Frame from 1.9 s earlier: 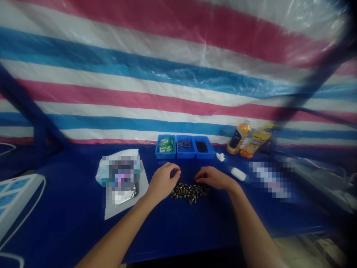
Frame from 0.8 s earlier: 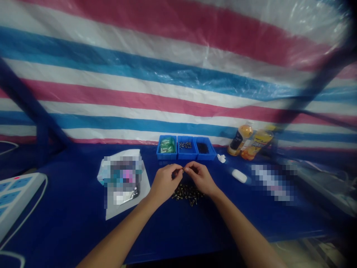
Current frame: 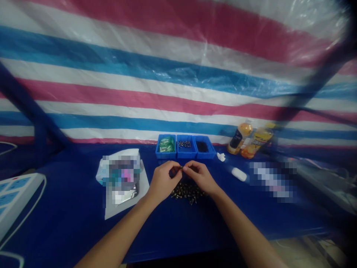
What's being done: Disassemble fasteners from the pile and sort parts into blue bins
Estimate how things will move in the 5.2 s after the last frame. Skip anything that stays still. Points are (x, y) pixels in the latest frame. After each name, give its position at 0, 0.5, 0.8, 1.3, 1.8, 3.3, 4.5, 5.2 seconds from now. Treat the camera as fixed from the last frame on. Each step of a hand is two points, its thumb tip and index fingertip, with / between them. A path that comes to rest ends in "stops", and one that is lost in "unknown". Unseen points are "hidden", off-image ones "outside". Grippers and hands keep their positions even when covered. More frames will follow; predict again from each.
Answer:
small dark metal fastener: (182, 168) (183, 168) (187, 165) (199, 164) hidden hidden hidden hidden
left hand: (180, 171)/(182, 170) (179, 170)/(180, 171) (178, 169)/(180, 170) (179, 169)/(181, 172) (178, 169)/(180, 171) (182, 168)/(184, 172) (181, 168)/(181, 179) (181, 167)/(183, 174)
right hand: (184, 169)/(184, 172) (185, 168)/(183, 168) (189, 165)/(186, 164) (196, 158)/(202, 169) (192, 162)/(190, 165) (185, 170)/(181, 168) (184, 173)/(181, 171) (184, 171)/(183, 168)

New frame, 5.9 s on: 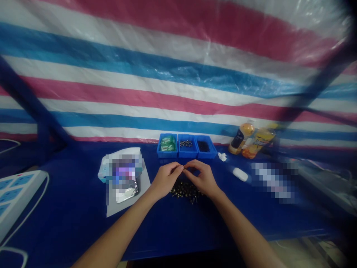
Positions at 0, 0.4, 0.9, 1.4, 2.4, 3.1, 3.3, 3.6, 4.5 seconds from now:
left hand: (182, 166)/(184, 173) (182, 165)/(184, 172) (182, 164)/(182, 174) (182, 165)/(181, 176) (184, 167)/(185, 172) (184, 169)/(185, 166) stops
right hand: (185, 171)/(184, 169) (185, 170)/(183, 168) (185, 170)/(183, 167) (185, 171)/(184, 168) (186, 169)/(186, 171) (188, 166)/(187, 172) stops

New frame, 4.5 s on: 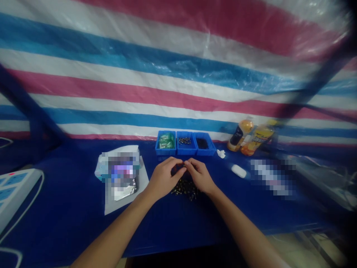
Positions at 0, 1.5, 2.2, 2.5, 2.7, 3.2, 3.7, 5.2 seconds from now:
left hand: (184, 168)/(185, 165) (169, 165)/(173, 162) (166, 163)/(170, 160) (164, 162)/(166, 161) (165, 162)/(168, 161) (180, 166)/(183, 165) (182, 165)/(183, 161) (182, 169)/(183, 164)
right hand: (186, 163)/(187, 172) (185, 169)/(183, 167) (183, 166)/(181, 163) (184, 166)/(182, 164) (185, 167)/(182, 164) (185, 163)/(184, 165) (188, 158)/(186, 163) (185, 163)/(185, 162)

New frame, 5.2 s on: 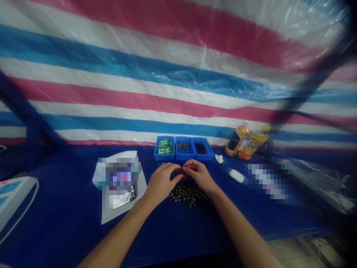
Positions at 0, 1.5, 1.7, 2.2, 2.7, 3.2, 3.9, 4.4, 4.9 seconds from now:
left hand: (181, 175)/(182, 169) (170, 164)/(175, 163) (168, 169)/(172, 169) (170, 171)/(173, 172) (181, 171)/(182, 168) (182, 173)/(183, 168) (177, 167)/(180, 167) (167, 173)/(167, 175) (172, 175)/(172, 178)
right hand: (184, 168)/(184, 167) (186, 167)/(186, 167) (181, 176)/(177, 174) (183, 173)/(179, 169) (185, 166)/(186, 174) (185, 166)/(186, 174) (198, 155)/(195, 159) (179, 179)/(172, 177) (181, 177)/(176, 178)

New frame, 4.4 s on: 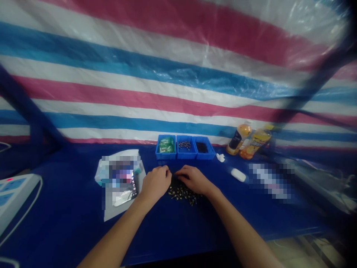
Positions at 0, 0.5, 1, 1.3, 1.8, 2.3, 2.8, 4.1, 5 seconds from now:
small dark metal fastener: hidden hidden hidden hidden (184, 172) (184, 170) (193, 165) hidden hidden
left hand: (168, 172)/(169, 175) (173, 174)/(173, 177) (179, 174)/(181, 176) (173, 170)/(176, 172) (184, 176)/(185, 173) (182, 172)/(184, 172) (180, 166)/(180, 162) (180, 170)/(182, 170) (182, 171)/(184, 167)
right hand: (180, 178)/(174, 176) (182, 176)/(178, 178) (188, 175)/(184, 177) (191, 171)/(184, 168) (186, 172)/(186, 171) (187, 168)/(186, 171) (195, 163)/(194, 166) (191, 165)/(186, 164) (190, 165)/(189, 169)

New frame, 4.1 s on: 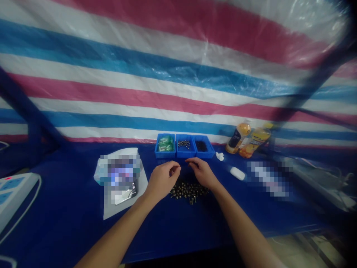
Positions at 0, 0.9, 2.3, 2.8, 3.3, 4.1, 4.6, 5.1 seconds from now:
small dark metal fastener: hidden hidden hidden hidden hidden (184, 168) (200, 163) hidden
right hand: (190, 163)/(186, 162) (189, 163)/(189, 168) (197, 156)/(200, 166) (206, 155)/(209, 151) (187, 177)/(182, 175) (186, 168)/(185, 174) (200, 162)/(198, 163) (204, 153)/(200, 155)

